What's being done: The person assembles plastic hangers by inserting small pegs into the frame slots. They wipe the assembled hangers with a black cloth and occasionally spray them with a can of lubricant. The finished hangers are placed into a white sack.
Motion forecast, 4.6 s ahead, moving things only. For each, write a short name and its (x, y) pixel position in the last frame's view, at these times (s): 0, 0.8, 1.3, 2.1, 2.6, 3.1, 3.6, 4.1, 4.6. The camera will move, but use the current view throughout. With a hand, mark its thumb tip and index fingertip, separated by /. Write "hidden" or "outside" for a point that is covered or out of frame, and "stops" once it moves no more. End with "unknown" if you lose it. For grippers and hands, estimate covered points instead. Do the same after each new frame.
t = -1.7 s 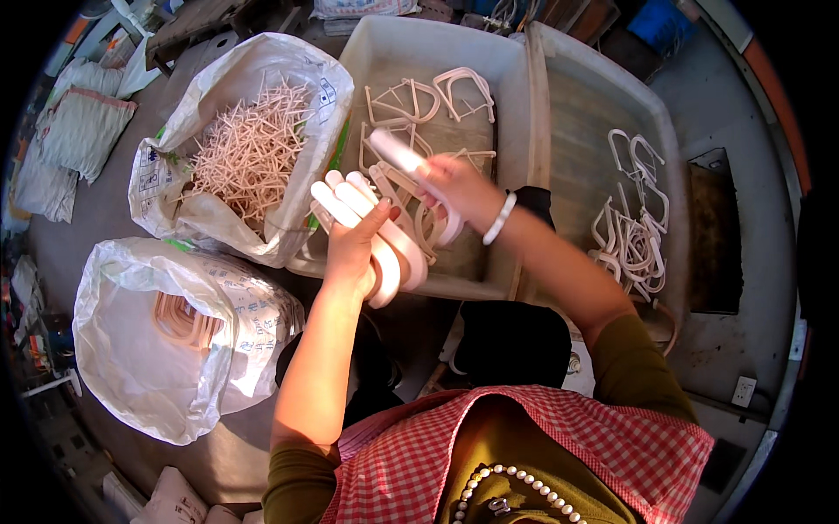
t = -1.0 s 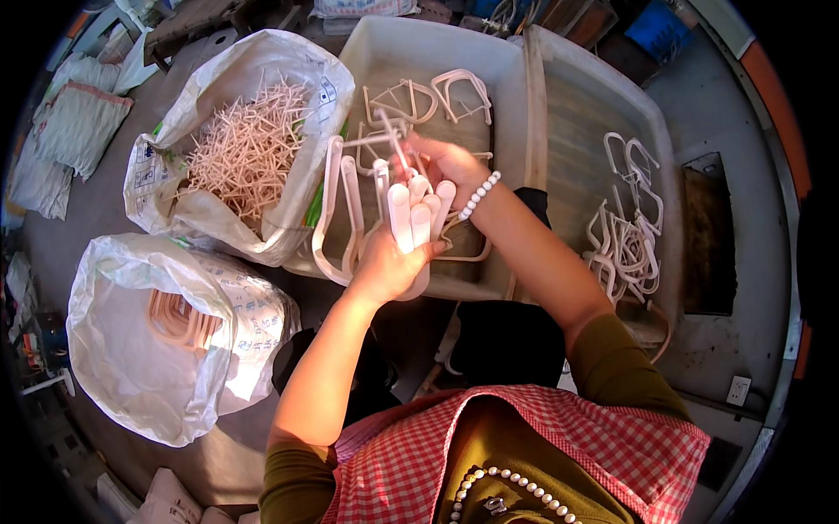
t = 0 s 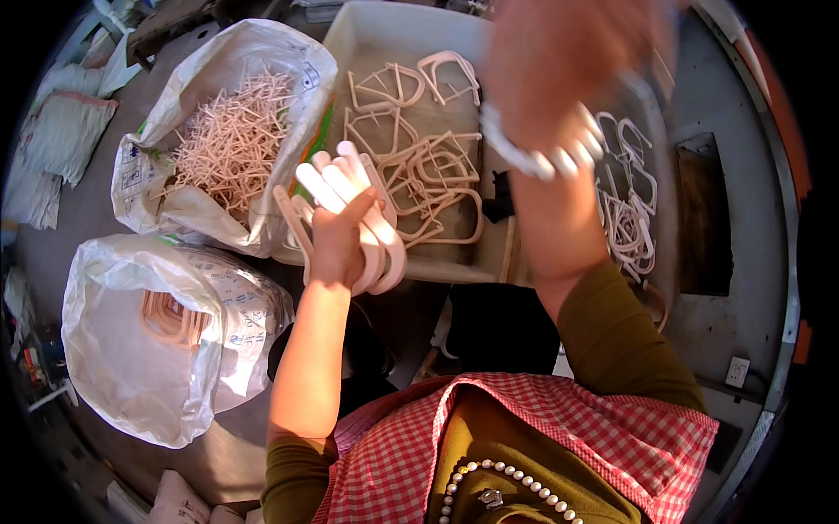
bundle of pink plastic hangers: (349, 216) (338, 225) (352, 228) (355, 218) (354, 212) (364, 213) (374, 214) (363, 213) (387, 225)
pink plastic hanger: hidden (412, 227) (418, 210) (397, 183) (393, 174) (438, 191) (426, 179) (423, 187) (452, 212)
thin pink plastic sprue: hidden hidden hidden (412, 115) (417, 115) (481, 107) (492, 213) (424, 152) outside
left hand: (370, 192)/(360, 179) (355, 203)/(343, 193) (384, 212)/(369, 192) (397, 204)/(390, 180) (372, 195)/(364, 174) (397, 216)/(391, 180) (409, 220)/(401, 194) (381, 197)/(373, 172) (408, 216)/(401, 190)
right hand: outside (426, 224)/(425, 230) (406, 163)/(395, 177) (395, 143)/(389, 137) (437, 127)/(430, 114) (435, 152)/(419, 138) (439, 180)/(435, 187) (446, 160)/(432, 137) (634, 7)/outside

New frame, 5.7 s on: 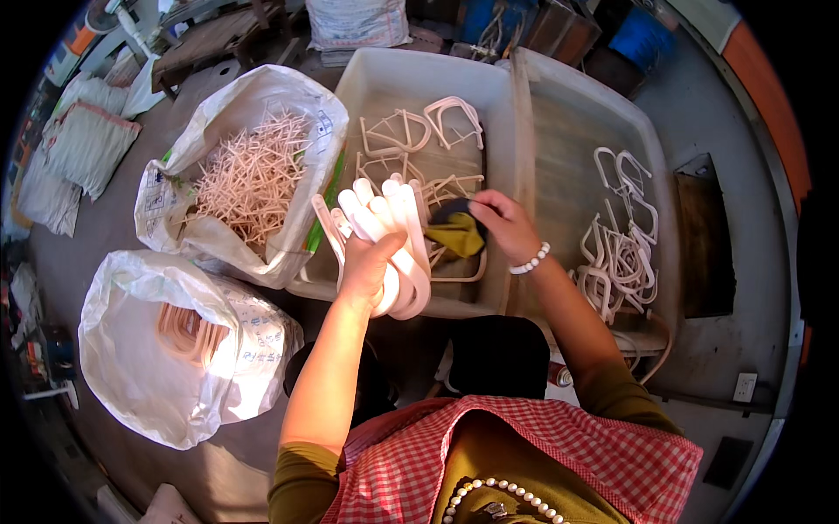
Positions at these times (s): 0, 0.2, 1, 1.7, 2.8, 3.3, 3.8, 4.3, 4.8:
bundle of pink plastic hangers: (387, 245) (395, 244) (400, 257) (412, 254) (425, 253) (453, 245) (392, 208) (364, 214) (362, 219)
black cloth: (455, 228) (399, 185) (429, 220) (518, 198) (528, 241) stops
red spray can: (560, 375) (560, 375) (560, 375) (560, 375) (560, 375) (603, 361) (542, 229) (483, 233) (470, 243)
left hand: (401, 235)/(397, 209) (411, 234)/(408, 204) (420, 248)/(418, 220) (426, 247)/(422, 226) (432, 237)/(422, 215) (465, 241)/(457, 219) (404, 193)/(397, 174) (372, 202)/(371, 188) (376, 202)/(374, 188)
right hand: (471, 209)/(468, 207) (420, 215)/(421, 204) (407, 215)/(418, 207) (521, 201)/(522, 202) (567, 377)/(588, 366) (612, 364)/(627, 350) (580, 166)/(533, 146) (492, 148)/(432, 125) (474, 170)/(430, 131)

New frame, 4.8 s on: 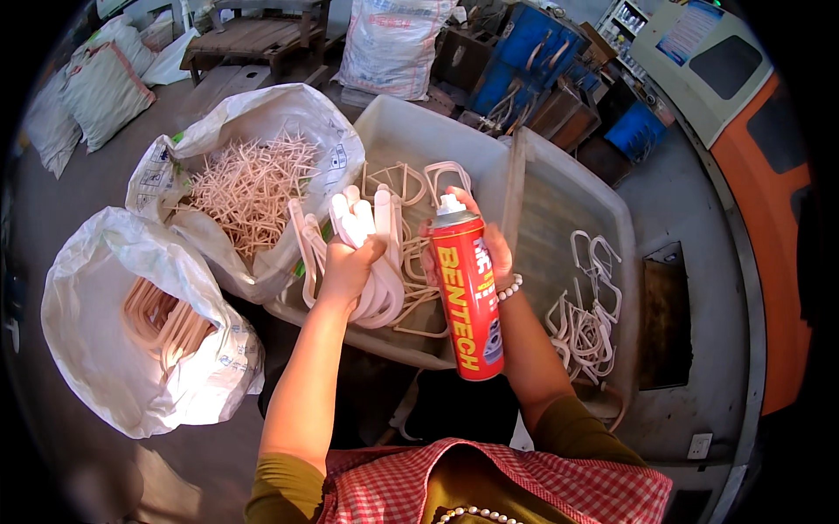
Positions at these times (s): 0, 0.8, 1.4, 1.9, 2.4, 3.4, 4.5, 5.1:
bundle of pink plastic hangers: (362, 255) (354, 258) (359, 258) (360, 261) (367, 264) (387, 275) (407, 310) (404, 306)
black cloth: (499, 305) (499, 305) (499, 305) (499, 305) (499, 305) (499, 305) (420, 250) (429, 257)
red spray can: (467, 291) (429, 282) (440, 278) (436, 276) (558, 355) (503, 436) hidden hidden
left hand: (379, 243)/(378, 230) (387, 238)/(382, 221) (387, 246)/(379, 215) (398, 245)/(390, 225) (386, 253)/(384, 238) (396, 263)/(388, 244) (433, 301)/(431, 282) (419, 295)/(424, 271)
right hand: (480, 231)/(447, 190) (397, 240)/(392, 204) (411, 234)/(408, 199) (400, 232)/(395, 192) (596, 325)/(599, 314) (503, 440)/(527, 439) (422, 245)/(419, 237) (425, 284)/(426, 271)

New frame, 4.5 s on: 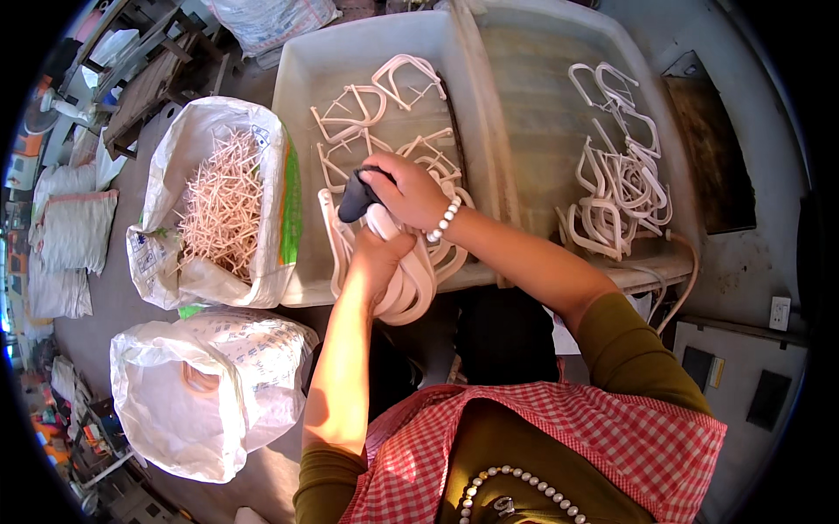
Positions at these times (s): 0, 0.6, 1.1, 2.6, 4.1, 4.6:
bundle of pink plastic hangers: (391, 255) (378, 259) (403, 268) (375, 255) (336, 238) (352, 277)
black cloth: (359, 194) (367, 201) (367, 184) (503, 200) stops
left hand: (413, 233)/(405, 210) (390, 239)/(387, 205) (418, 252)/(415, 222) (382, 228)/(375, 195) (278, 226)/(321, 215) (334, 260)/(381, 235)
right hand: (366, 182)/(364, 172) (387, 225)/(380, 211) (377, 164)/(378, 157) (394, 235)/(380, 230) (437, 257)/(420, 259) (384, 255)/(362, 242)

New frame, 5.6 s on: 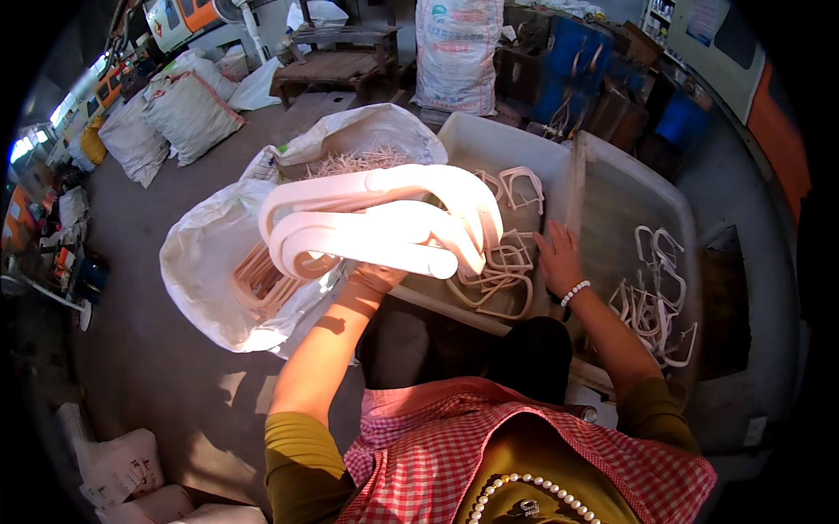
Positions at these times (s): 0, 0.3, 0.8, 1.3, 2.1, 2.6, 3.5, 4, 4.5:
bundle of pink plastic hangers: (380, 220) (258, 197) (224, 266) (241, 256) (251, 268) (250, 266) hidden hidden hidden
small bunch of pink plastic hangers: hidden hidden hidden hidden hidden hidden (470, 278) (448, 283) (469, 234)
pink plastic hanger pair: hidden hidden hidden hidden hidden hidden (511, 276) (520, 246) (517, 227)
white woven sack of hangers: (249, 269) (249, 269) (257, 290) (259, 277) (264, 269) (250, 289) (259, 277) stops
left hand: (430, 228)/(427, 218) (326, 228)/(319, 202) (250, 291)/(258, 272) (285, 304)/(273, 271) (292, 289)/(283, 264) (163, 298)/(146, 293) (466, 306)/(472, 283) (448, 314)/(451, 303) (480, 246)/(479, 239)
right hand: (545, 257)/(538, 234) (514, 247)/(507, 224) (320, 260)/(343, 246) (329, 244)/(334, 246) (320, 246)/(324, 243) (312, 249)/(315, 247) (522, 291)/(525, 296) (512, 249)/(511, 255) (502, 245)/(502, 244)

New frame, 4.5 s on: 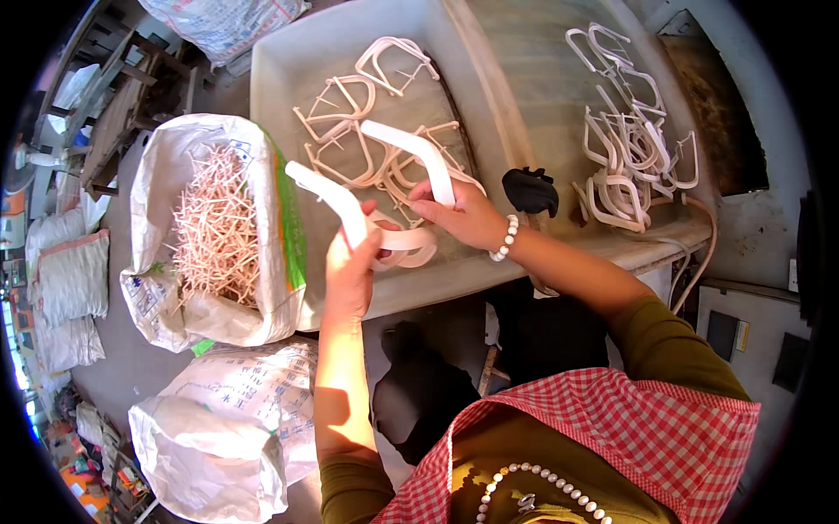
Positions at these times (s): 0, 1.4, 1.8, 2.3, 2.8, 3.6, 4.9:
small bunch of pink plastic hangers: (357, 220) (278, 310) (354, 272) (385, 246) (385, 265) (385, 288) (323, 281)
pink plastic hanger pair: (419, 157) (433, 118) (448, 132) (455, 185) (424, 188) (422, 232) hidden
left hand: (383, 233)/(376, 208) (177, 310)/(193, 291) (232, 300)/(233, 291) (320, 224)/(345, 198) (379, 222)/(395, 207) (393, 266)/(390, 213) (302, 243)/(308, 240)
right hand: (414, 205)/(413, 196) (485, 189)/(468, 171) (449, 150)/(430, 149) (433, 281)/(396, 229) (432, 256)/(422, 231) (438, 322)/(410, 284) (211, 61)/(198, 47)

